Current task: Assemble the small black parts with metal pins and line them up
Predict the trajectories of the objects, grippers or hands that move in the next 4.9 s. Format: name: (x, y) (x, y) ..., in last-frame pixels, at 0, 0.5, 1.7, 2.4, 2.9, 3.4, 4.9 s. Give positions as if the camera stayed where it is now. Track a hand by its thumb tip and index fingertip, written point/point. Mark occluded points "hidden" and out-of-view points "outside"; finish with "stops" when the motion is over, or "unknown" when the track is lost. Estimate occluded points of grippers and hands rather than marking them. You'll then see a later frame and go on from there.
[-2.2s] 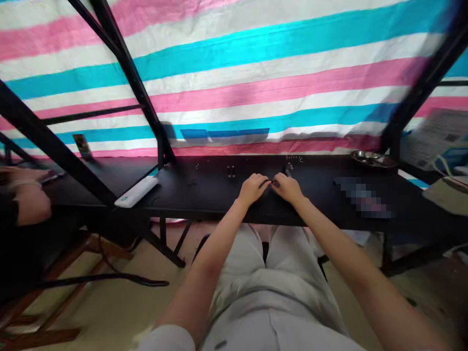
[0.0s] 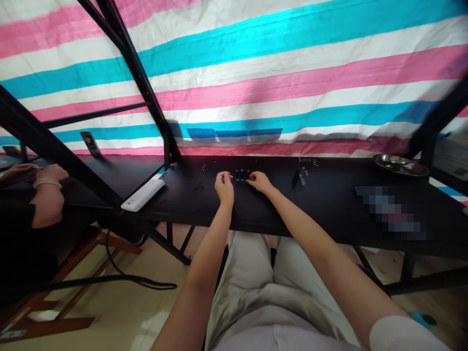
small black part with metal ends: hidden hidden (299, 176) (285, 183) (269, 182) (267, 180) (272, 183)
left hand: (225, 173)/(230, 175) (225, 174)/(230, 175) (294, 185)/(300, 169) (285, 185)/(287, 181) (267, 183)/(271, 179) (264, 180)/(267, 176) (267, 181)/(270, 173)
right hand: (247, 181)/(249, 181) (250, 183)/(251, 182) (302, 188)/(309, 186) (301, 183)/(305, 182) (294, 191)/(294, 190) (276, 188)/(276, 186) (276, 189)/(276, 187)

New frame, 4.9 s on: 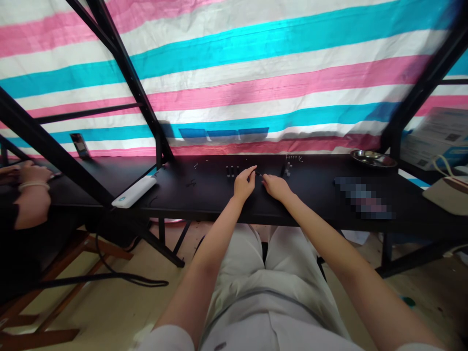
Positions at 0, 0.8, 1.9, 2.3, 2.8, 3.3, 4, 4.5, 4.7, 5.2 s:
small black part with metal ends: (260, 176) (261, 177) (260, 179) (260, 179) (260, 181) (254, 175) (240, 173) stops
left hand: (254, 173)/(257, 166) (260, 179)/(263, 169) (257, 176)/(259, 175) (258, 178)/(259, 177) (260, 179)/(261, 177) (221, 171)/(228, 170) (223, 171)/(230, 171) (229, 168)/(236, 170) (231, 168)/(238, 170) (239, 169)/(244, 172)
right hand: (263, 182)/(263, 180) (263, 181)/(264, 181) (262, 182)/(263, 181) (262, 183)/(264, 182) (262, 184)/(264, 183) (255, 180)/(256, 180) (241, 177)/(243, 176) (250, 181)/(250, 180) (259, 182)/(258, 183) (298, 165)/(301, 160)

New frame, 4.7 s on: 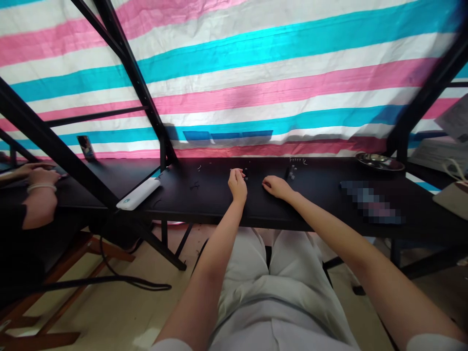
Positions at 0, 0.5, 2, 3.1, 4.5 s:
small black part with metal ends: hidden hidden (289, 172) (287, 172) (260, 181)
left hand: (236, 171)/(243, 173) (244, 171)/(249, 175) (253, 176)/(255, 181) (254, 176)/(256, 182) (260, 184)/(264, 181)
right hand: (264, 185)/(263, 185) (304, 168)/(306, 163) (291, 170)/(288, 171) (287, 171)/(285, 169) (263, 182)/(260, 181)

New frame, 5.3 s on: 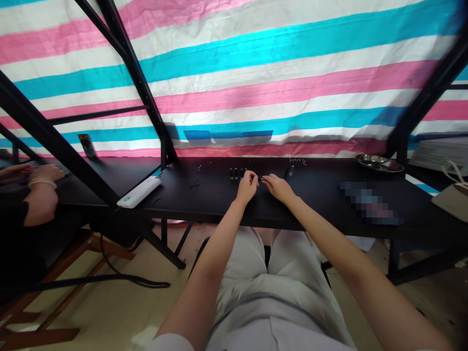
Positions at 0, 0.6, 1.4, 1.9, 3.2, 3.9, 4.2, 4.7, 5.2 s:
small black part with metal ends: (260, 178) (259, 178) (260, 178) (261, 178) (263, 177) (250, 174) stops
left hand: (257, 177)/(257, 178) (256, 176)/(258, 177) (262, 182)/(263, 179) (259, 179)/(261, 181) (235, 172)/(241, 174) (236, 173)/(242, 174) (237, 173)/(242, 175) (248, 173)/(253, 177) (250, 174)/(255, 178)
right hand: (263, 182)/(261, 178) (264, 181)/(259, 177) (265, 183)/(258, 176) (267, 182)/(263, 172) (261, 179)/(261, 177) (249, 179)/(251, 178) (252, 179)/(254, 176) (290, 181)/(294, 179) (283, 173)/(286, 174)

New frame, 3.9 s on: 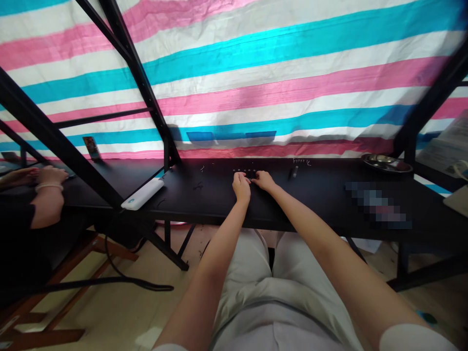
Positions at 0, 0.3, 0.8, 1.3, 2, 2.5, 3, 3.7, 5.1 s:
small black part with metal ends: (292, 172) (292, 172) (292, 172) (291, 172) (274, 183) (271, 179) (274, 180) (275, 181) (260, 175)
left hand: (239, 174)/(245, 176) (240, 174)/(246, 176) (252, 174)/(257, 178) (254, 175)/(259, 179) (271, 186)/(275, 181) (264, 179)/(268, 176) (268, 181)/(273, 179) (272, 185)/(274, 181) (241, 173)/(245, 173)
right hand: (252, 180)/(254, 179) (256, 180)/(257, 177) (295, 182)/(298, 179) (287, 174)/(290, 175) (274, 186)/(273, 185) (274, 184)/(275, 186) (276, 183)/(277, 185) (274, 185)/(273, 182) (259, 180)/(260, 178)

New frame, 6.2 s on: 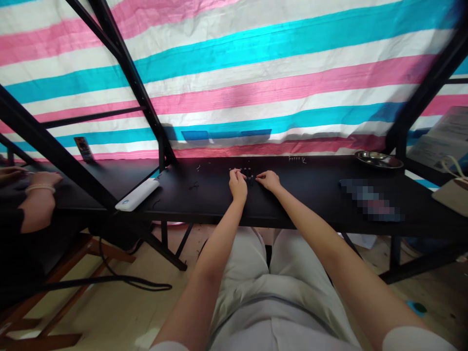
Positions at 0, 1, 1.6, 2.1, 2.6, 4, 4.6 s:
left hand: (238, 172)/(241, 172) (238, 181)/(239, 175) (239, 180)/(239, 175) (239, 180)/(239, 175) (240, 180)/(239, 175) (274, 194)/(278, 186) (275, 194)/(277, 186)
right hand: (256, 178)/(257, 177) (254, 181)/(252, 182) (258, 177)/(257, 175) (254, 178)/(255, 174) (255, 180)/(255, 176) (283, 185)/(281, 178) (282, 186)/(281, 178)

